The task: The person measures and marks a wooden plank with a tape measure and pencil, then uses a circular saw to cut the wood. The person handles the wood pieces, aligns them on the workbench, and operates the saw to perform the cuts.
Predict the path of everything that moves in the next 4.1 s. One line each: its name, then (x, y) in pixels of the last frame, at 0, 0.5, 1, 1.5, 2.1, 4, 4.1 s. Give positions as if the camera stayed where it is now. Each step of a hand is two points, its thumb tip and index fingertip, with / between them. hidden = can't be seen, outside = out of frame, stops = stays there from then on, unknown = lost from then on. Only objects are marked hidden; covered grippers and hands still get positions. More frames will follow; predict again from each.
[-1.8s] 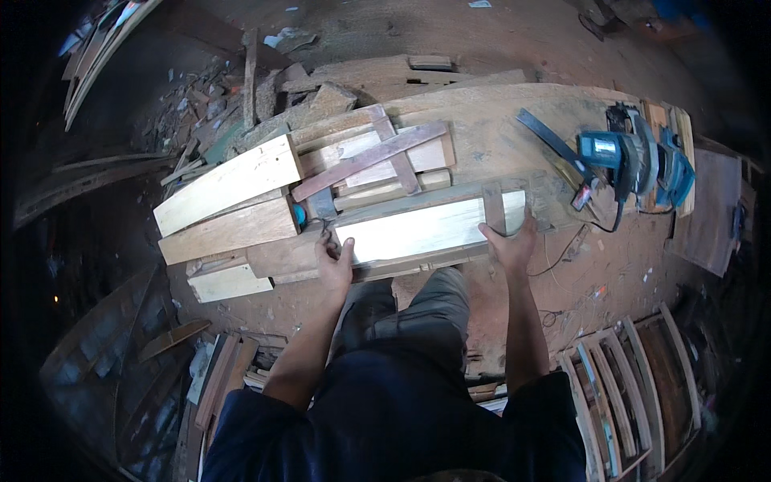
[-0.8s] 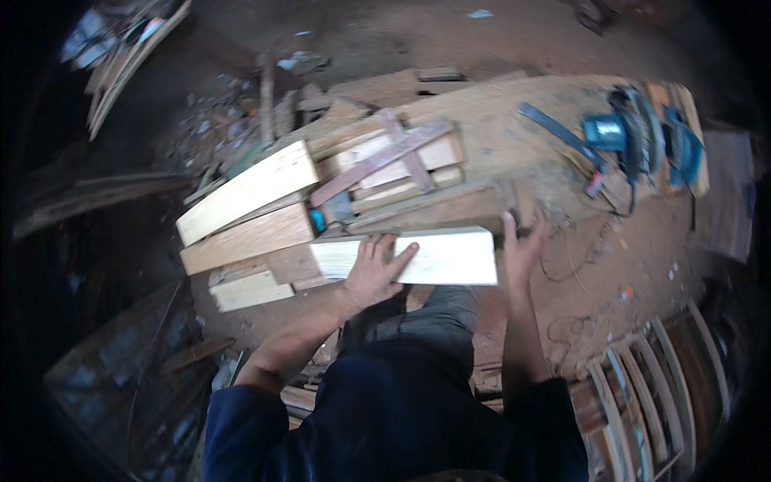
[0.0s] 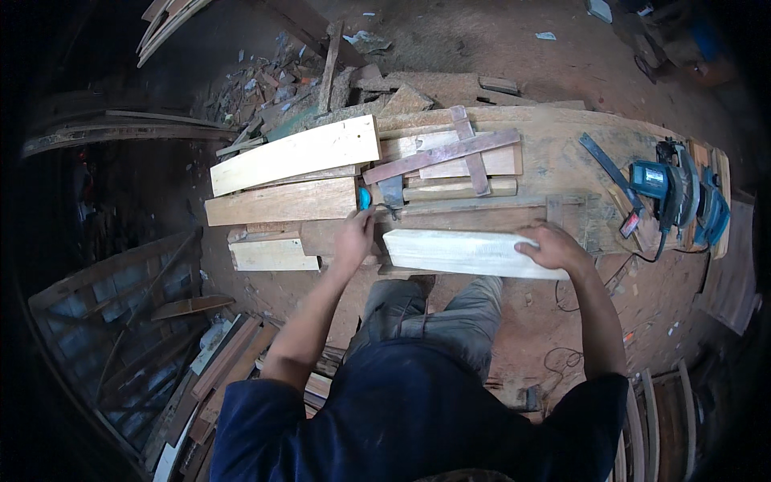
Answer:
pink and blue tape measure: (364, 198) (389, 222) (414, 247) (441, 286) (581, 229) stops
left hand: (372, 220)/(369, 216) (363, 199)/(364, 191) (413, 297)/(424, 285) (410, 272)/(416, 274) (378, 232)/(383, 234) (563, 236)/(561, 219) (563, 235)/(562, 218)
right hand: (520, 248)/(519, 236) (505, 253)/(506, 239) (410, 240)/(406, 230) (431, 294)/(438, 272) (572, 240)/(579, 220) unknown

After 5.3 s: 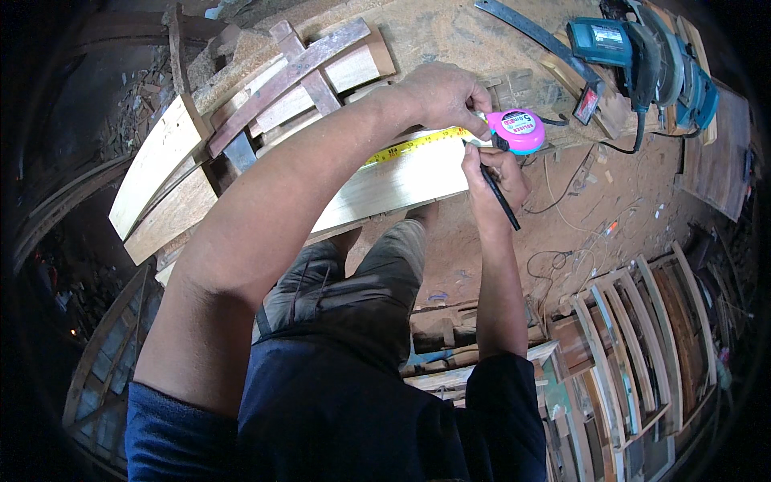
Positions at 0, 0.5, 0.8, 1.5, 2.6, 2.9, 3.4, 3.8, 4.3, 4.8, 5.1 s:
pink and blue tape measure: (517, 130) (514, 130) (478, 108) (302, 201) (235, 222) stops
black pencil: (498, 194) (500, 200) (579, 204) hidden (447, 201) (448, 204) (449, 207) (500, 219) (476, 176) (463, 123) (518, 107)
metal try square with red label: (552, 45) (552, 45) (552, 45) (555, 66) (418, 122) (419, 121) (419, 123) (425, 126) (422, 125) (422, 125) (415, 124)
left hand: (486, 140)/(480, 118) (482, 136)/(478, 118) (440, 112)/(440, 95) (296, 228)/(306, 202) (411, 239)/(427, 183) (404, 227)/(433, 169) stops
right hand: (468, 149)/(479, 159) (476, 159)/(485, 167) (565, 170)/(564, 158) (573, 126)/(566, 128) (428, 196)/(422, 202) (427, 196)/(421, 198) (426, 199)/(422, 201) (510, 210)/(487, 205) (465, 175)/(465, 156) (453, 135)/(461, 137) (487, 122)/(486, 114)

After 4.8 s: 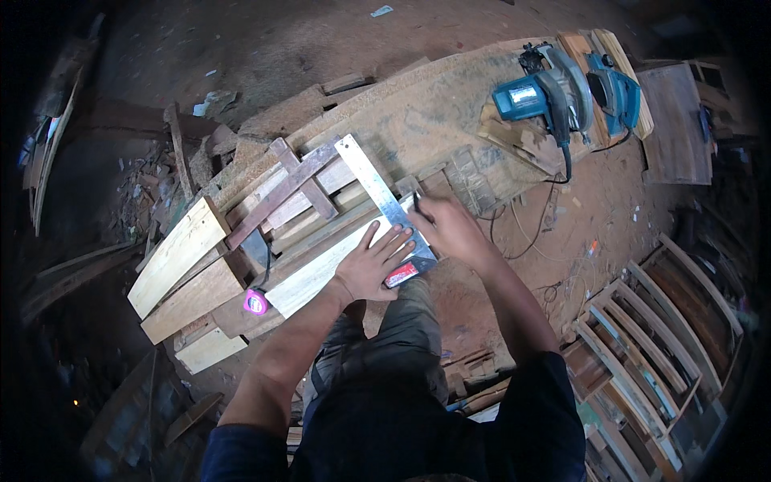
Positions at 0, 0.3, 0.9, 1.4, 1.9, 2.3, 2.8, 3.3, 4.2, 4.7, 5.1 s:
wide white wooden plank: (343, 255) (343, 255) (343, 255) (343, 255) (362, 249) (409, 229) stops
black pencil: (418, 206) (451, 187) (525, 201) (526, 217) (527, 235) (504, 250) (513, 211) (508, 159) stops
metal try square with red label: (393, 211) (387, 212) (466, 157) (481, 145) stops
reddish cross-shaped wooden guide: (284, 192) (284, 192) (279, 194) (391, 210) (472, 200) (439, 206) (414, 223) (418, 220) (419, 218) stops
teal circular saw: (546, 94) (546, 94) (546, 94) (546, 94) (546, 94) (546, 94) (546, 94) (546, 94) (605, 136) (547, 242) (531, 255)
left hand: (396, 292)/(413, 243) (394, 294)/(410, 244) (313, 189)/(293, 197) (411, 264)/(405, 249) (377, 284)/(371, 238) (430, 262)/(413, 223) (434, 274)/(414, 229) (437, 271)/(410, 223) (440, 271)/(404, 223) (434, 265)/(404, 213) (433, 263)/(404, 212)
right hand: (414, 216)/(421, 215) (434, 202)/(434, 196) (511, 197)/(506, 194) (465, 244)/(458, 236) (510, 241)/(504, 238) (489, 252)/(484, 248) (503, 211)/(501, 208) (516, 181)/(520, 166) (616, 160)/(613, 152) (582, 264)/(572, 241) (567, 272)/(555, 249)

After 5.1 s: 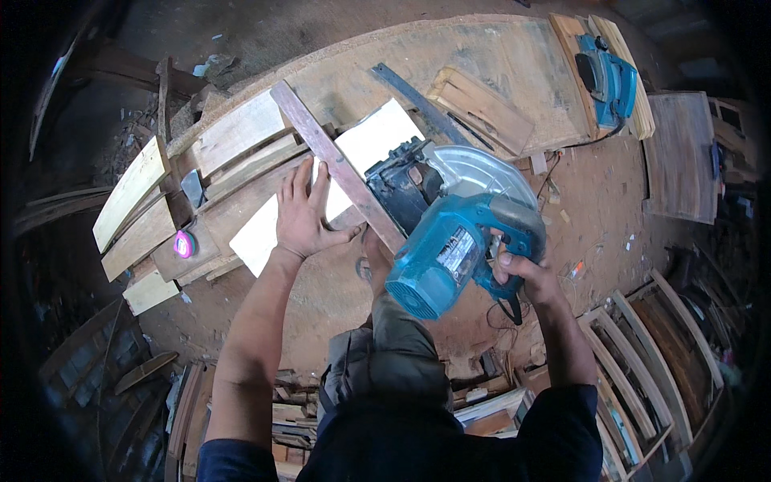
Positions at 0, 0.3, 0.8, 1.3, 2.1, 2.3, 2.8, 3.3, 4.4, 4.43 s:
reddish cross-shaped wooden guide: (342, 171) (339, 169) (338, 170) (336, 168) (337, 170) (337, 169) (336, 168) (334, 165) (330, 160) (329, 160)
teal circular saw: (458, 229) (456, 225) (448, 218) (448, 218) (452, 221) (451, 219) (447, 215) (443, 211) (427, 183) (426, 183)
right hand: (505, 260)/(496, 230) (500, 255)/(496, 232) (495, 250)/(494, 227) (495, 250)/(495, 221) (498, 252)/(496, 224) (498, 252)/(494, 225) (494, 246)/(494, 218) (488, 240)/(487, 222) (475, 217)/(473, 199) (474, 216)/(473, 198)

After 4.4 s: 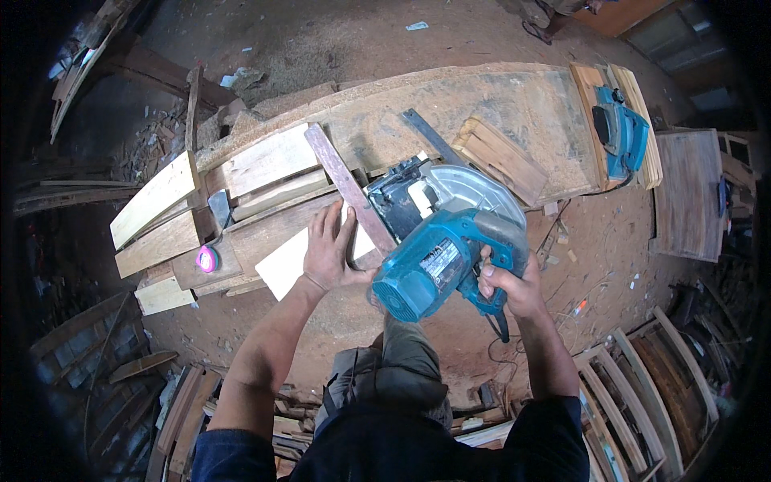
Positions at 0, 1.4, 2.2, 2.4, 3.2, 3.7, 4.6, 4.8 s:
reddish cross-shaped wooden guide: (355, 199) (356, 198) (352, 194) (324, 225) stops
teal circular saw: (446, 237) (430, 211) (416, 191) (412, 178) (544, 107) (551, 122) stops
small white wood offcut: hidden hidden hidden hidden (417, 190) (417, 190) (438, 208) (512, 255)
left hand: (376, 271)/(352, 210) (377, 274)/(353, 212) (379, 276)/(356, 219) (379, 275)/(369, 228) (335, 277)/(303, 223) (335, 279)/(304, 226) (332, 275)/(303, 217) (346, 279)/(320, 217)
right hand: (485, 270)/(485, 253) (470, 235)/(468, 218) (453, 212)/(449, 191) (437, 196)/(434, 181) (540, 125)/(544, 117) (436, 186)/(451, 159) (429, 224)/(452, 216) (520, 265)/(522, 263)

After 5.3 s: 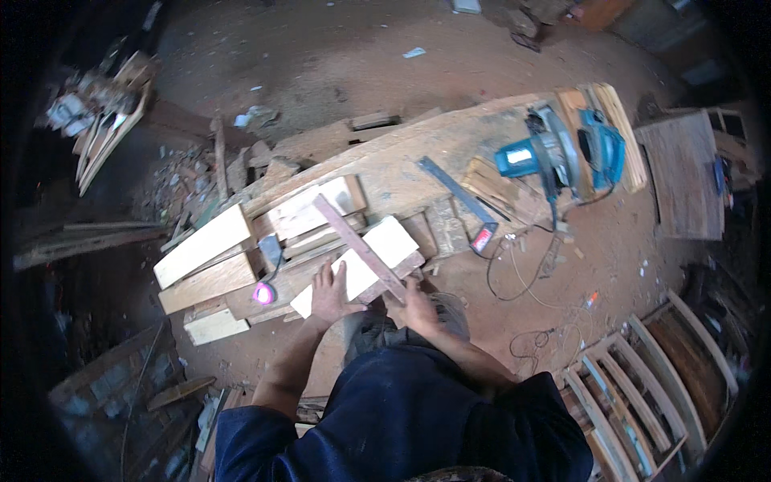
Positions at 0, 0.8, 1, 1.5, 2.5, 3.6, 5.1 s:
wide white wooden plank: (354, 266) (348, 250) (347, 251) (319, 265) (203, 295) stops
pink and blue tape measure: (264, 293) (264, 293) (264, 293) (264, 293) (264, 293) (264, 293) (289, 298)
reddish cross-shaped wooden guide: (361, 248) (475, 193) stops
short notched pale plank: (214, 327) (214, 327) (214, 327) (214, 327) (214, 327) (229, 340) (266, 300)
left hand: (364, 308)/(341, 262) (333, 278)/(345, 255) (328, 280)/(335, 256) (274, 278)/(292, 264) (206, 319)/(213, 323) (233, 338)/(241, 337) (288, 302)/(294, 295)
right hand: (396, 303)/(412, 279) (366, 282)/(375, 262) (363, 270)/(367, 264) (316, 281)/(316, 266) (109, 425)/(80, 404) (311, 302)/(289, 275) (279, 308)/(279, 285)

